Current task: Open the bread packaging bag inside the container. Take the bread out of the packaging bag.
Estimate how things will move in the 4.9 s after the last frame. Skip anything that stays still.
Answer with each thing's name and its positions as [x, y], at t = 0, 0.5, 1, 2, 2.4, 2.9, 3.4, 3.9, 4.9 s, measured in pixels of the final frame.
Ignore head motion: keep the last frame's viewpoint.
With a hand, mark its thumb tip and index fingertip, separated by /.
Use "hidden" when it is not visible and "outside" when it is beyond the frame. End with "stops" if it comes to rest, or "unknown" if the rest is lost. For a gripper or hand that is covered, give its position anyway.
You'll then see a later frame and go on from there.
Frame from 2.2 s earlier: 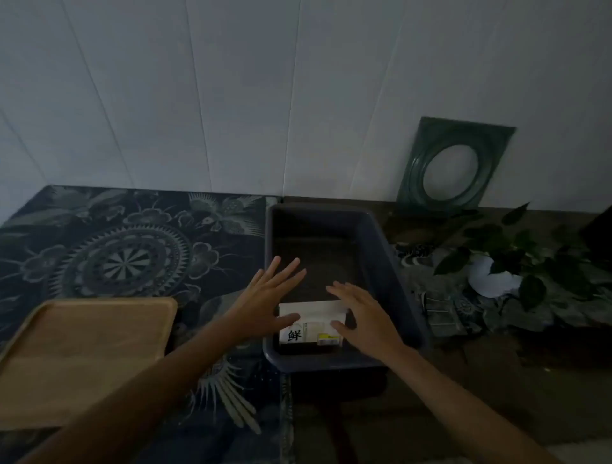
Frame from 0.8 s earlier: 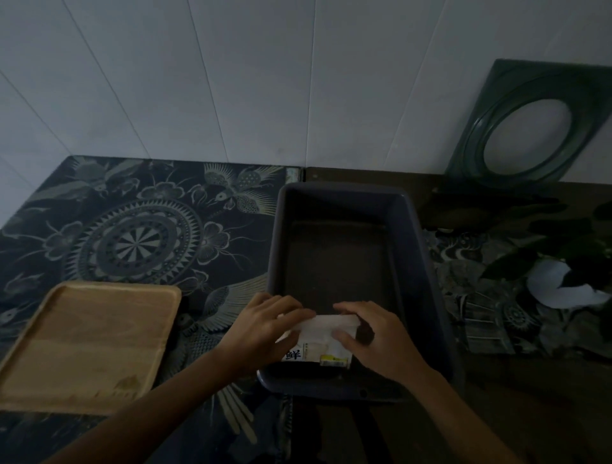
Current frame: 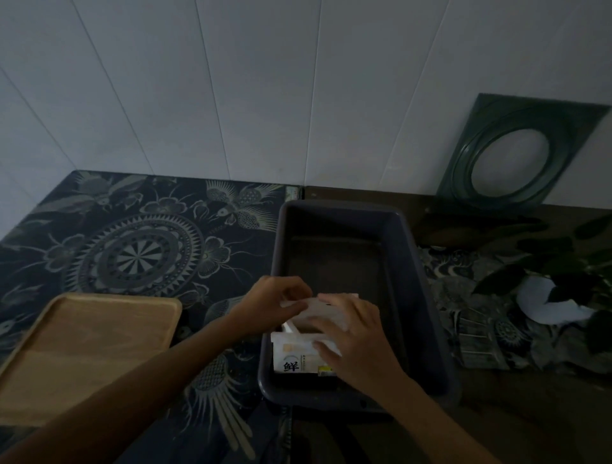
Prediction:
white paper bread bag: [306, 340] [315, 333] [312, 343] [312, 336] [316, 343] [322, 340] [314, 346] [328, 348] [334, 327]
stack of brown bread slices: hidden [312, 348] [312, 348] hidden hidden hidden [303, 330] [344, 306] [332, 240]
left hand: [306, 302]/[311, 295] [309, 291]/[311, 280] [298, 280]/[299, 267] [306, 295]/[301, 281] [311, 293]/[306, 278] [313, 294]/[307, 280] [312, 294]/[304, 283] [304, 293]/[303, 281] [299, 256]/[296, 221]
right hand: [318, 344]/[310, 319] [318, 383]/[317, 384] [320, 416]/[323, 406] [297, 345]/[303, 313] [304, 344]/[313, 310] [302, 338]/[303, 319] [312, 329]/[310, 295] [343, 300]/[346, 268] [349, 234]/[345, 215]

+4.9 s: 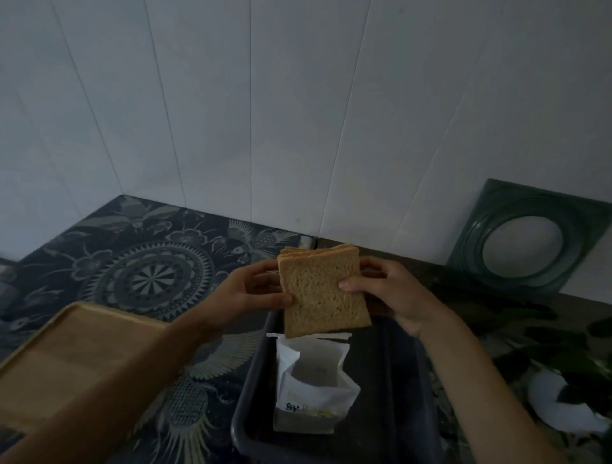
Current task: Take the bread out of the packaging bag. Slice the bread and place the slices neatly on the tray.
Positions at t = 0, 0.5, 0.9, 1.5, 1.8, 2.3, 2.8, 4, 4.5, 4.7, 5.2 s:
stack of brown bread slices: [323, 291] [233, 296] [131, 302] [89, 366] [93, 387] [91, 390] [82, 397] [84, 389] stops
brown bread slice: hidden hidden hidden hidden hidden hidden [89, 390] [31, 381] [26, 380] [19, 381] [14, 379]
left hand: [289, 300]/[294, 267] [199, 305]/[210, 280] [90, 309]/[114, 285] [57, 352]/[78, 349] [76, 368]/[86, 369] [73, 374]/[88, 375] [66, 381]/[73, 385] [3, 365]/[15, 364] outside outside outside
right hand: [338, 287]/[339, 269] [245, 293]/[252, 279] [135, 298]/[158, 287] [98, 365]/[115, 362] [99, 388]/[115, 385] [106, 381]/[120, 377] [100, 379]/[109, 376] [47, 372]/[67, 370] [38, 375]/[61, 373] [32, 383]/[60, 375] [37, 379]/[51, 373]

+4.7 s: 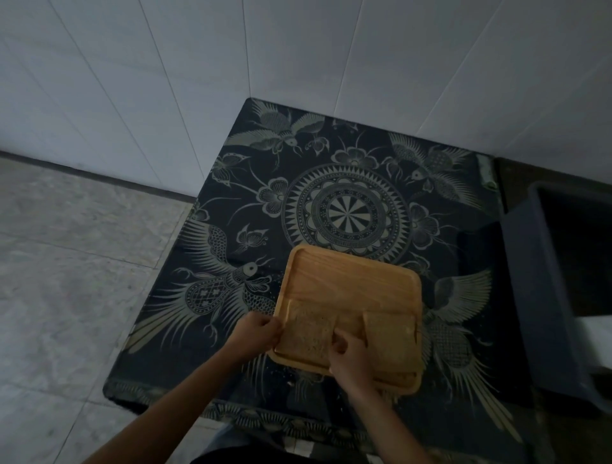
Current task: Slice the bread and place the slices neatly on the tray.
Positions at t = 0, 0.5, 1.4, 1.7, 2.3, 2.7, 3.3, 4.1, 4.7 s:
brown bread slice: hidden hidden [392, 341] [392, 342] [376, 326] [344, 291] [323, 278] stops
left hand: [279, 321]/[276, 342] [279, 317]/[273, 339] [368, 336]/[371, 337] [369, 340]/[365, 330] [360, 321]/[356, 315] [325, 285]/[322, 276] [304, 273]/[302, 265] [297, 268]/[300, 262] [285, 284]/[295, 286]
right hand: [327, 338]/[334, 326] [340, 337]/[339, 327] [416, 336]/[412, 331] [413, 338]/[412, 333] [394, 325]/[401, 318] [360, 295]/[366, 287] [336, 284]/[345, 274] [336, 286]/[342, 270] [327, 302]/[333, 284]

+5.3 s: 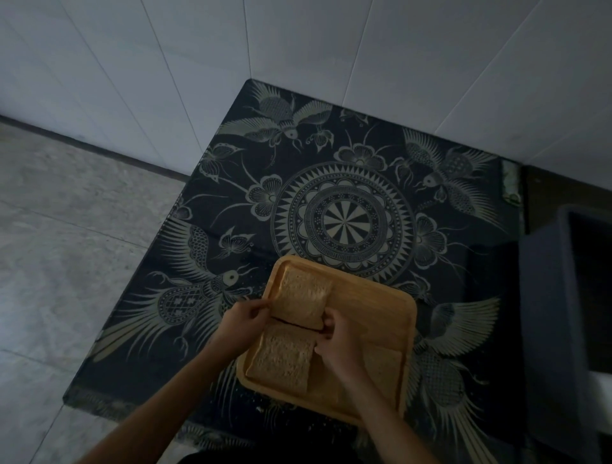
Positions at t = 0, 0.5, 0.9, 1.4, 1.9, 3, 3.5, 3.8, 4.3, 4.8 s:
brown bread slice: hidden hidden hidden [371, 381] [365, 386] [390, 332] [382, 320] [381, 320] [382, 324] [385, 327]
left hand: [265, 307]/[271, 299] [269, 313]/[270, 291] [300, 313]/[303, 296] [354, 373]/[348, 360] [341, 382]/[343, 367] [367, 332]/[372, 326] [360, 318]/[359, 309] [351, 320]/[355, 320] [343, 338]/[360, 330] [349, 345]/[361, 330]
right hand: [313, 334]/[319, 309] [317, 334]/[322, 309] [379, 330]/[383, 315] [397, 374]/[393, 371] [385, 386]/[386, 384] [406, 339]/[408, 334] [398, 323]/[401, 321] [402, 335]/[403, 325] [398, 354]/[388, 338] [386, 355]/[396, 347]

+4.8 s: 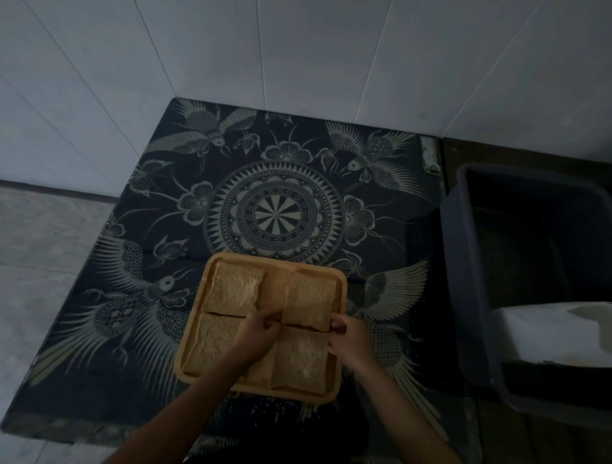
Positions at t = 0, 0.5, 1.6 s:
left hand: [277, 324]/[290, 309] [283, 326]/[284, 309] [286, 336]/[282, 311]
right hand: [314, 328]/[318, 317] [317, 332]/[323, 320] [330, 334]/[321, 327]

